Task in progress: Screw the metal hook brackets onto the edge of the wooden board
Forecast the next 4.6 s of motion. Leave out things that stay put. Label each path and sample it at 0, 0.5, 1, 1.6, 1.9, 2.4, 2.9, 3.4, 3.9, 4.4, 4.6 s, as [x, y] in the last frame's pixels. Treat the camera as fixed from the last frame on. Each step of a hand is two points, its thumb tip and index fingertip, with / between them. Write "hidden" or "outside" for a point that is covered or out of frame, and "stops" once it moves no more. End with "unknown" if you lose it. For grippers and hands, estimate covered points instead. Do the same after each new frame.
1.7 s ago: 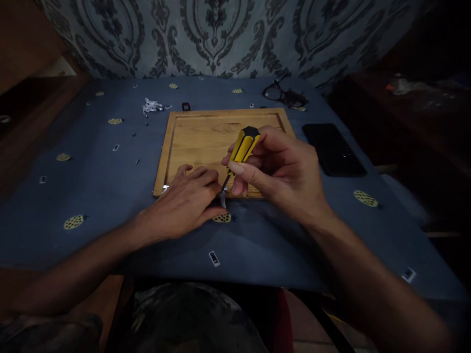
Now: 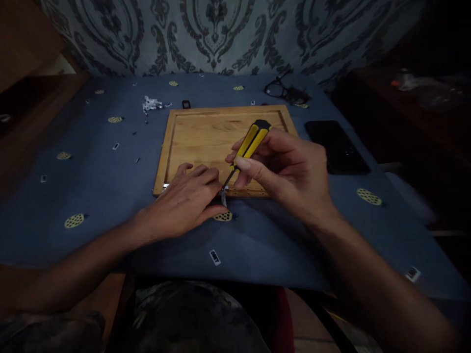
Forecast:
yellow and black screwdriver: [247, 149] [242, 151] [241, 153] [251, 147] [247, 151] [247, 151] [246, 150] [261, 144] [249, 151] [245, 154] [243, 157]
right hand: [228, 165]/[234, 158] [225, 175]/[227, 173] [219, 177]/[240, 177] [223, 172]/[242, 172] [220, 175]/[239, 175] [227, 176]/[227, 166] [227, 174]/[225, 165] [228, 170]/[240, 165] [224, 175]/[238, 171] [227, 178]/[231, 174] [224, 182]/[231, 173]

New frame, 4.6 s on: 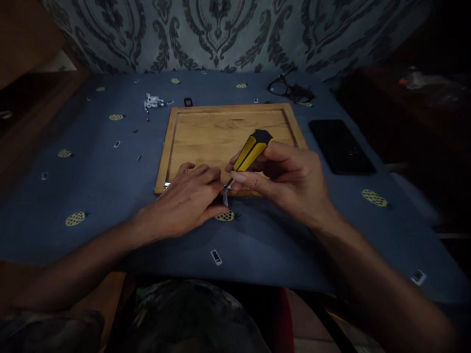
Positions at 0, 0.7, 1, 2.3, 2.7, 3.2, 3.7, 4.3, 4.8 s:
yellow and black screwdriver: [247, 156] [258, 152] [257, 149] [248, 153] [246, 159] [265, 145] [255, 149] [244, 145] [249, 144]
right hand: [228, 181]/[234, 173] [227, 177]/[243, 170] [229, 172]/[245, 170] [226, 181]/[234, 169] [224, 186]/[232, 173] [236, 170]/[246, 164] [229, 177]/[240, 168] [225, 165]/[232, 169] [233, 161]/[237, 169]

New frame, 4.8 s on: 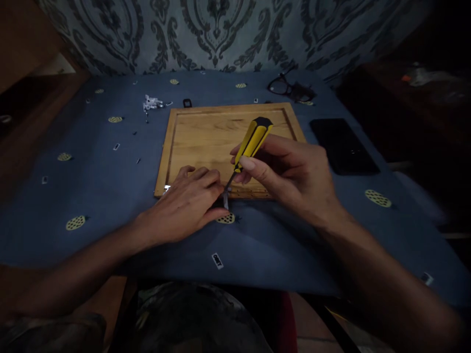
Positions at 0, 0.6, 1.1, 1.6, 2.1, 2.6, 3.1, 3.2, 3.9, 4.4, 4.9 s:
yellow and black screwdriver: [249, 147] [253, 150] [276, 142] [262, 149] [268, 145] [265, 148] [264, 149] [269, 146] [258, 152] [256, 155] [253, 154]
right hand: [233, 165]/[237, 172] [232, 173]/[237, 161] [241, 162]/[257, 156] [237, 168]/[249, 165] [240, 164]/[250, 162] [239, 165]/[251, 162] [238, 168]/[252, 164] [239, 167]/[253, 160] [233, 173]/[245, 168] [239, 174]/[240, 166] [240, 175]/[238, 162]

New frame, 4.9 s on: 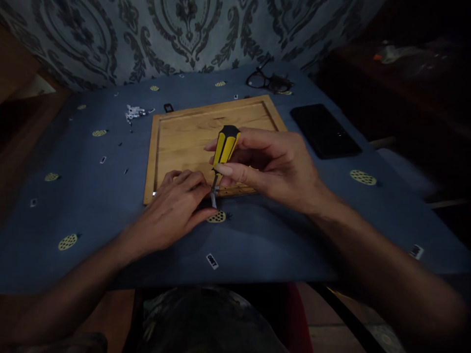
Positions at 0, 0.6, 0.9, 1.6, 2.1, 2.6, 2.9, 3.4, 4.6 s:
yellow and black screwdriver: [223, 152] [228, 154] [251, 129] [236, 143] [228, 153] [212, 148] [207, 147] [217, 152] [229, 137]
right hand: [211, 174]/[212, 161] [211, 172]/[224, 162] [226, 148]/[248, 145] [213, 165]/[233, 152] [209, 178]/[223, 169] [198, 172]/[208, 164] [190, 173]/[205, 162] [201, 170]/[206, 159] [201, 156]/[231, 147]

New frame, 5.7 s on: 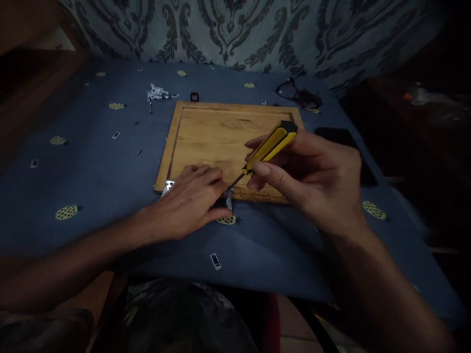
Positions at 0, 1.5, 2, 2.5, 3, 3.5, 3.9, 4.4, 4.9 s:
yellow and black screwdriver: [264, 151] [263, 161] [287, 144] [270, 152] [266, 153] [264, 155] [266, 158] [292, 141] [273, 147]
right hand: [241, 172]/[251, 158] [239, 177]/[261, 166] [256, 153]/[268, 145] [247, 161]/[259, 159] [247, 164]/[252, 153] [241, 174]/[254, 163] [237, 182]/[260, 165] [256, 155]/[271, 148] [243, 161]/[260, 157]

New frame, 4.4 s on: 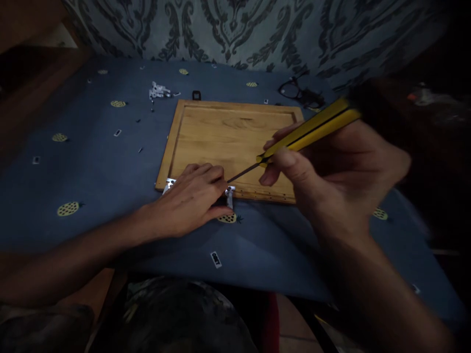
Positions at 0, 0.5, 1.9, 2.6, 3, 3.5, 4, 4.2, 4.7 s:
yellow and black screwdriver: [298, 138] [279, 145] [266, 154] [283, 143] [275, 147] [267, 154] [255, 165] [280, 149] [271, 153]
right hand: [261, 153]/[277, 145] [247, 159]/[264, 155] [239, 176]/[252, 167] [245, 158]/[275, 163] [239, 166]/[268, 164] [242, 176]/[248, 164] [231, 190]/[247, 171] [242, 174]/[260, 163] [238, 175]/[255, 167]

